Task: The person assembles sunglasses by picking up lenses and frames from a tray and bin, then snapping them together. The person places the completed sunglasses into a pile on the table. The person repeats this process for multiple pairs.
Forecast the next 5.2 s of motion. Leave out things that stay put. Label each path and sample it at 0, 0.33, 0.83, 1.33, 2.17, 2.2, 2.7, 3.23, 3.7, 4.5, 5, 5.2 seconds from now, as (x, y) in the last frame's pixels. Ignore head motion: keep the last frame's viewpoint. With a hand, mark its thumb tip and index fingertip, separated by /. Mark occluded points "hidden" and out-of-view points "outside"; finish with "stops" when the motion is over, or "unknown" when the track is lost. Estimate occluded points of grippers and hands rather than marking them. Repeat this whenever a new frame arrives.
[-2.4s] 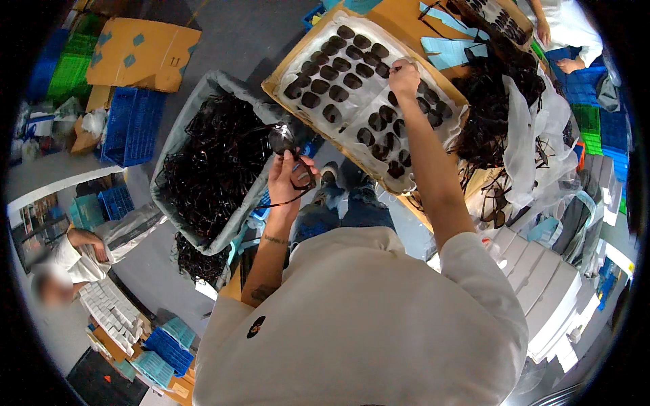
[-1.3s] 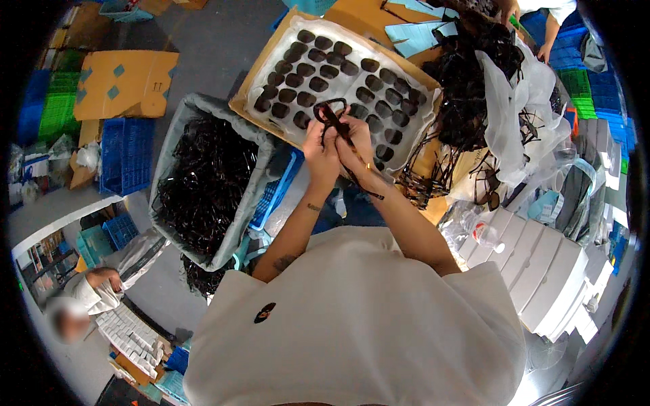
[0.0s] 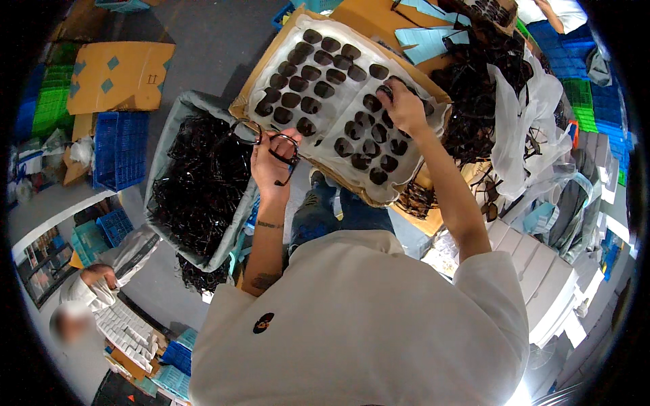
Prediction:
dark sunglasses frame: (263, 140) (255, 138) (286, 124) (444, 200) hidden hidden hidden hidden hidden hidden hidden hidden
dark sunglass lens: (385, 91) (370, 82) (373, 86) stops
bunch of dark glasses frames: (416, 198) (416, 198) (416, 198) (416, 198) (404, 218) (409, 217) (223, 179) (223, 176) hidden hidden hidden hidden
white foam sheet: (518, 132) (518, 132) (518, 132) (518, 132) (518, 132) (518, 132) (518, 132) (518, 132) (518, 132) (565, 151) (553, 141) (477, 151)
left hand: (261, 135)/(274, 135) (251, 135)/(263, 135) (268, 119)/(305, 115) (439, 199)/(446, 192) (407, 219)/(400, 208) (409, 223)/(399, 206) (203, 207)/(191, 202) (224, 182)/(216, 171) (226, 163)/(215, 153) (470, 205)/(472, 192) (462, 168)/(465, 161) (446, 140)/(444, 129)
right hand: (384, 97)/(389, 85) (364, 82)/(377, 74) (366, 121)/(361, 104) (478, 216)/(493, 209) (403, 235)/(402, 215) (402, 236)/(403, 216) (221, 209)/(216, 195) (222, 202)/(215, 190) (444, 201)/(450, 193) (576, 172)/(576, 174) (513, 166)/(520, 163) (438, 189)/(448, 179)

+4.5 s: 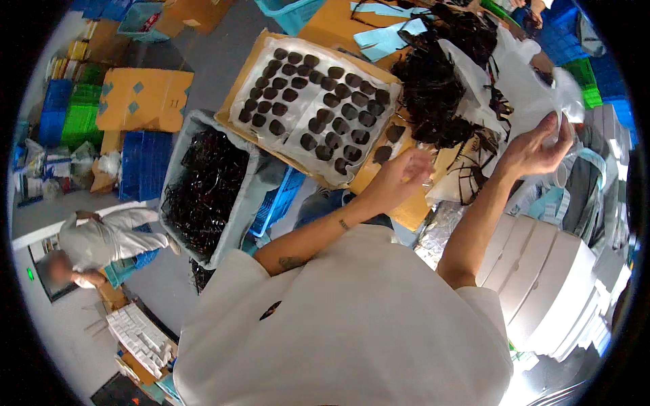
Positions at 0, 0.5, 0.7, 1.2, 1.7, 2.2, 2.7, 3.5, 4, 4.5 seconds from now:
white foam sheet: (528, 91) (506, 84) (419, 116) (328, 99) (288, 83) (293, 91) (279, 101) (276, 90) stops
white foam sheet: (469, 81) (469, 81) (469, 81) (469, 81) (469, 81) (469, 81) (469, 81) (350, 74) (308, 82) (334, 84)
left hand: (427, 177)/(430, 163) (407, 136)/(419, 134) (380, 110)/(385, 105) (284, 117)/(284, 97) (253, 118)/(229, 98) (284, 135)/(267, 100) (273, 136)/(263, 103) (309, 91)/(335, 52) (236, 108)/(249, 86) (287, 139)/(289, 134)
right hand: (549, 111)/(553, 115) (468, 124)/(473, 118) (380, 159)/(385, 146) (367, 108)/(365, 113) (335, 38)/(338, 28) (296, 68)/(282, 55) (333, 45)/(333, 27) (342, 113)/(347, 94) (401, 74)/(394, 70) (412, 55)/(416, 63)

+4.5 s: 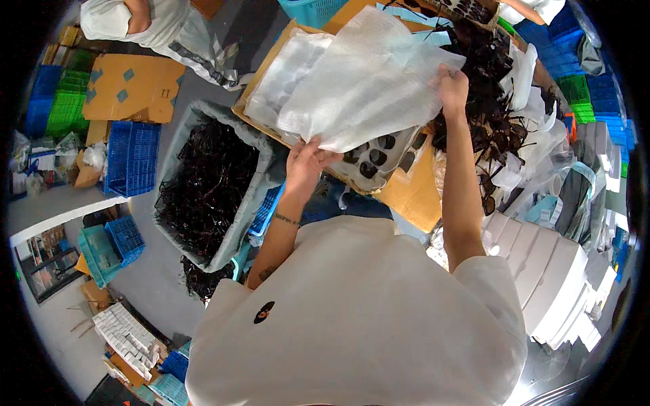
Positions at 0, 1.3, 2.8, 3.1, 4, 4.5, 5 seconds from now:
white foam sheet: (366, 86) (371, 109) stops
tortoiseshell sunglasses frame: hidden hidden (500, 165) (509, 144) (390, 138) (254, 91) (308, 112)
dark sunglass lens: hidden hidden hidden hidden (392, 153) (342, 82) (305, 50)
dark sunglass lens: hidden hidden hidden hidden (389, 118) (343, 109) (314, 105)
left hand: (319, 140)/(318, 135) (349, 167)/(361, 152) (504, 288)/(527, 265) outside/(513, 386) (388, 141)/(390, 126) (270, 80)/(269, 80) (313, 120)/(303, 108)
right hand: (441, 67)/(441, 74) (423, 99)/(427, 94) (495, 169)/(503, 163) (500, 153)/(502, 150) (387, 146)/(387, 129) (329, 85)/(333, 74) (308, 52)/(313, 48)

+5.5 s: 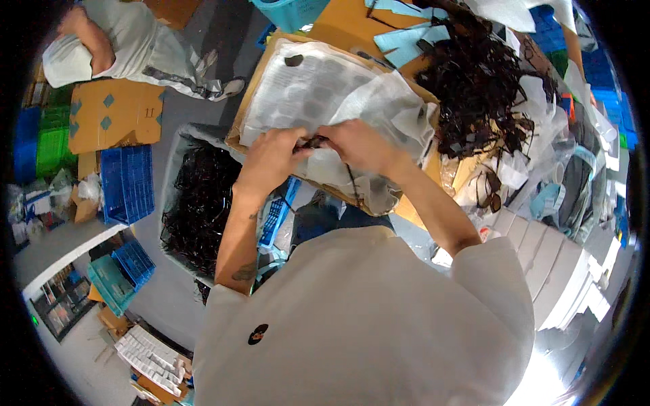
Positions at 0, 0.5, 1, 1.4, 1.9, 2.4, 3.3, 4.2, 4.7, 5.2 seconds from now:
white foam sheet: (378, 122) (378, 122) (378, 122) (378, 122) (378, 122) (378, 138) (375, 133) stops
tortoiseshell sunglasses frame: (313, 143) (388, 136) (367, 133) (359, 146) (357, 132) (359, 114) (350, 108) (423, 196) (427, 198) (432, 200)
dark sunglass lens: (341, 132) (384, 154) (368, 154) (373, 144) (378, 131) (394, 120) (414, 105) (414, 112) stops
tortoiseshell sunglasses frame: hidden hidden hidden hidden hidden hidden (495, 197) (495, 181) (458, 182) (443, 197)
dark sunglass lens: hidden hidden hidden hidden hidden hidden hidden hidden (463, 163) (455, 190)
left hand: (306, 148)/(304, 127) (386, 145)/(389, 141) (368, 135)/(372, 134) (373, 143)/(381, 134) (366, 122)/(372, 115) (364, 111)/(362, 116) (355, 103)/(358, 109) (426, 207)/(435, 197) (464, 170)/(467, 173) (438, 201)/(442, 190)
right hand: (326, 142)/(317, 130) (375, 159)/(369, 144) (365, 154)/(364, 143) (359, 160)/(352, 146) (368, 127)/(364, 122) (411, 118)/(423, 107) (406, 121)/(407, 117) (502, 185)/(502, 181) (437, 208)/(456, 187) (427, 204)/(422, 194)

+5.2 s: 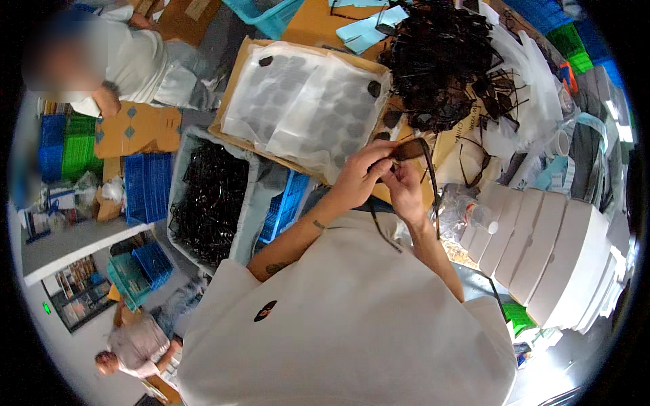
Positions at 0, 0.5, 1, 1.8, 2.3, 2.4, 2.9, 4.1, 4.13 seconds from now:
tortoiseshell sunglasses frame: (396, 157) (291, 108) (248, 142) (321, 122) (252, 117) (221, 127) (248, 201) (391, 178) (392, 176)
dark sunglass lens: (384, 168) (328, 124) (365, 95) (368, 102) stops
dark sunglass lens: (409, 149) (266, 99) (228, 129) (311, 128) (261, 116) (261, 103) (264, 74) stops
left hand: (387, 160)/(392, 149) (288, 110)/(296, 105) (242, 142)/(251, 140) (275, 115)/(288, 95) (242, 115)/(252, 102) (215, 123)/(222, 112) (232, 190)/(242, 188) (386, 147)/(386, 152) (400, 157)/(396, 161)
right hand: (380, 167)/(374, 157) (329, 126)/(331, 119) (363, 107)/(374, 102) (323, 133)/(314, 126) (274, 117)/(272, 108) (267, 105)/(266, 98) (272, 71)/(276, 66) (384, 194)/(390, 176) (384, 194)/(388, 177)

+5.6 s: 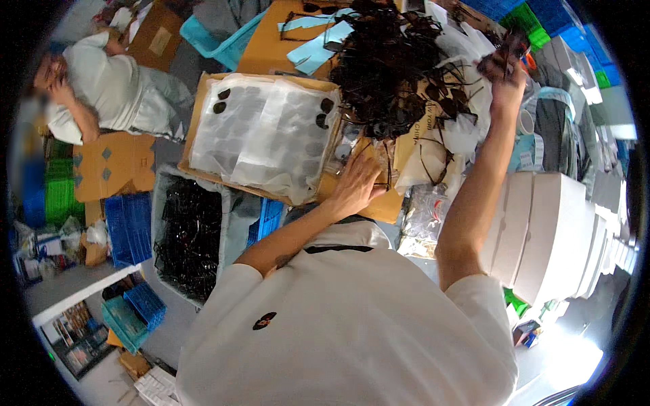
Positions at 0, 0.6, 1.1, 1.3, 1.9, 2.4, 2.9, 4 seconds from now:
tortoiseshell sunglasses frame: (505, 58) (289, 173) (248, 158) (221, 152) (191, 176) (216, 158) (216, 137) (216, 159)
dark sunglass lens: hidden (301, 190) (276, 155) (281, 147) (321, 128) (326, 129) (332, 129) hidden
left hand: (379, 188)/(378, 167) (275, 148)/(266, 131) (238, 154)/(255, 146) (216, 151)/(226, 152) (199, 176)/(194, 178) (203, 165)/(206, 171) (214, 147)/(216, 153) (215, 172)/(216, 169)
right hand: (489, 58)/(493, 53) (304, 190)/(294, 179) (264, 157)/(275, 151) (265, 154)/(276, 152) (327, 129)/(323, 121) (332, 141)/(332, 133) (321, 149)/(329, 138) (320, 146)/(327, 131)

